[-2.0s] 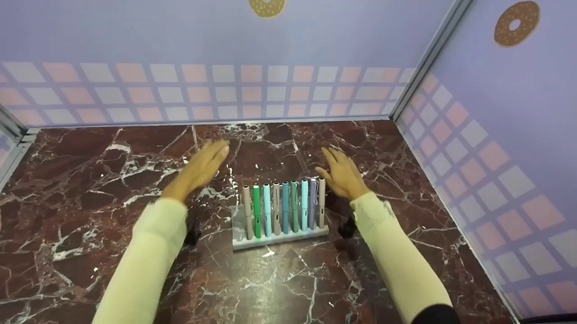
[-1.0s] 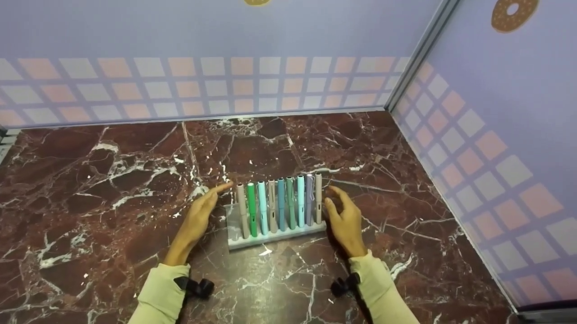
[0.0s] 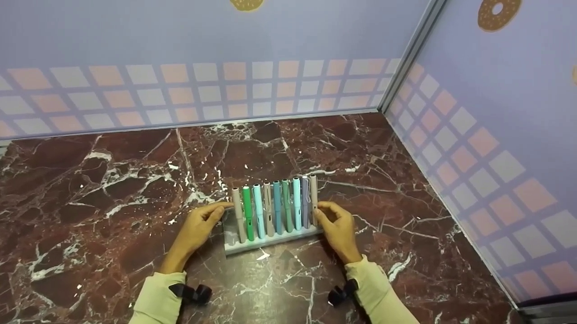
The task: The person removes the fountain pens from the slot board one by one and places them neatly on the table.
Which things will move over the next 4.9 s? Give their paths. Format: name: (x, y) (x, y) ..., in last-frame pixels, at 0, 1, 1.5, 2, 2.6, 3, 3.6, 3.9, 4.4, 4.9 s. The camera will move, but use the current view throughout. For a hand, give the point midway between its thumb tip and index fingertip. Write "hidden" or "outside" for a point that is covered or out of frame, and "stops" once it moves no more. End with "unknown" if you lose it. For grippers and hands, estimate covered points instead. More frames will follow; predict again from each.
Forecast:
pale beige fountain pen: (314, 200) (321, 199) (339, 200) (356, 201) (351, 218) (349, 222) (324, 240) (288, 255) (225, 287) (226, 290)
right hand: (312, 205) (317, 202) (334, 201) (350, 203) (347, 218) (345, 223) (319, 241) (284, 256) (224, 291) (224, 295)

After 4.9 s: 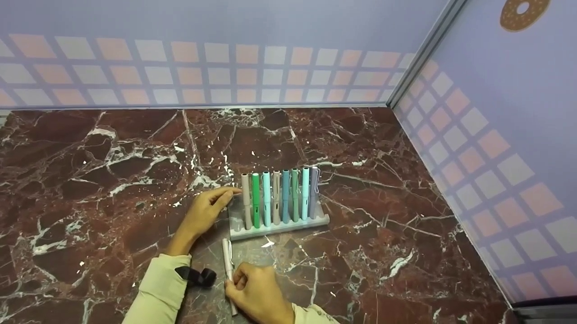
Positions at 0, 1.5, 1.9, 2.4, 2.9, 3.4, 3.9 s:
lavender fountain pen: (314, 193) (314, 193) (313, 192) (313, 192) (314, 191) (336, 184) (349, 180)
right hand: (228, 280) (305, 215) (312, 195) (308, 196) (310, 195) (328, 185) (342, 181)

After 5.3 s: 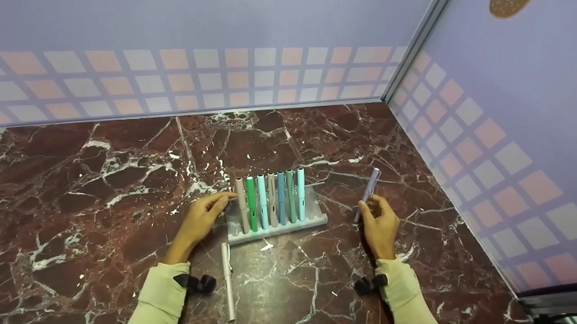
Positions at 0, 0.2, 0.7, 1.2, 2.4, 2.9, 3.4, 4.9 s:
lavender fountain pen: (367, 194) (364, 201) (362, 211) (352, 218) (245, 250) (248, 260) (244, 283) (243, 280)
right hand: (360, 195) (357, 202) (356, 212) (345, 219) (241, 253) (242, 261) (239, 286) (238, 282)

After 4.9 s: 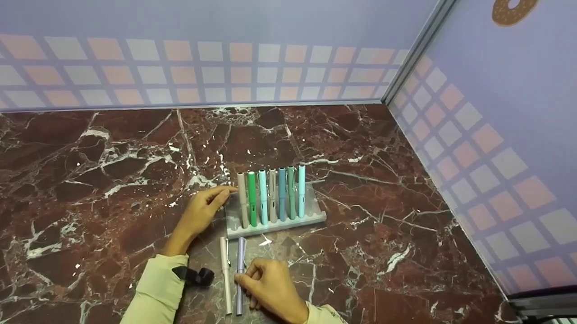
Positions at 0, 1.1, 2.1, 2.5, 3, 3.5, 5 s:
light blue fountain pen: (302, 191) (302, 191) (302, 191) (302, 191) (302, 191) (302, 190) (343, 179)
right hand: (236, 276) (233, 274) (249, 257) (295, 211) (302, 196) (298, 197) (337, 181)

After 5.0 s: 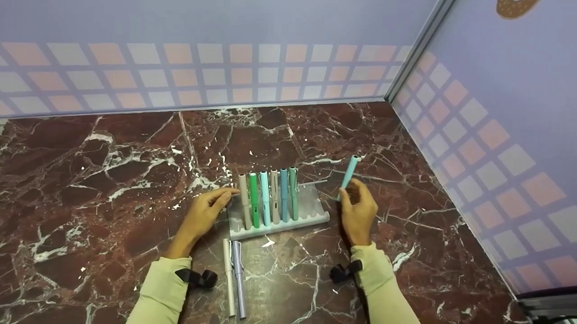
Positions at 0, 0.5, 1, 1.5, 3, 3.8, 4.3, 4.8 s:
light blue fountain pen: (346, 179) (346, 181) (344, 195) (341, 200) (255, 229) (260, 264) (256, 270) (256, 276)
right hand: (340, 181) (341, 183) (339, 196) (337, 203) (253, 229) (254, 268) (253, 276) (252, 281)

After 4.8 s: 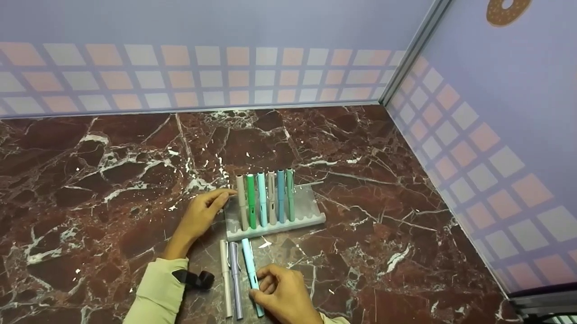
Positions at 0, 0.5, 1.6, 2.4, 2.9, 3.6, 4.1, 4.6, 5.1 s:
sage green fountain pen: (291, 194) (291, 194) (291, 194) (291, 194) (290, 193) (295, 194) (320, 184) (358, 184) (365, 183)
right hand: (249, 282) (247, 282) (251, 269) (289, 204) (289, 197) (292, 194) (316, 186) (352, 182) (360, 182)

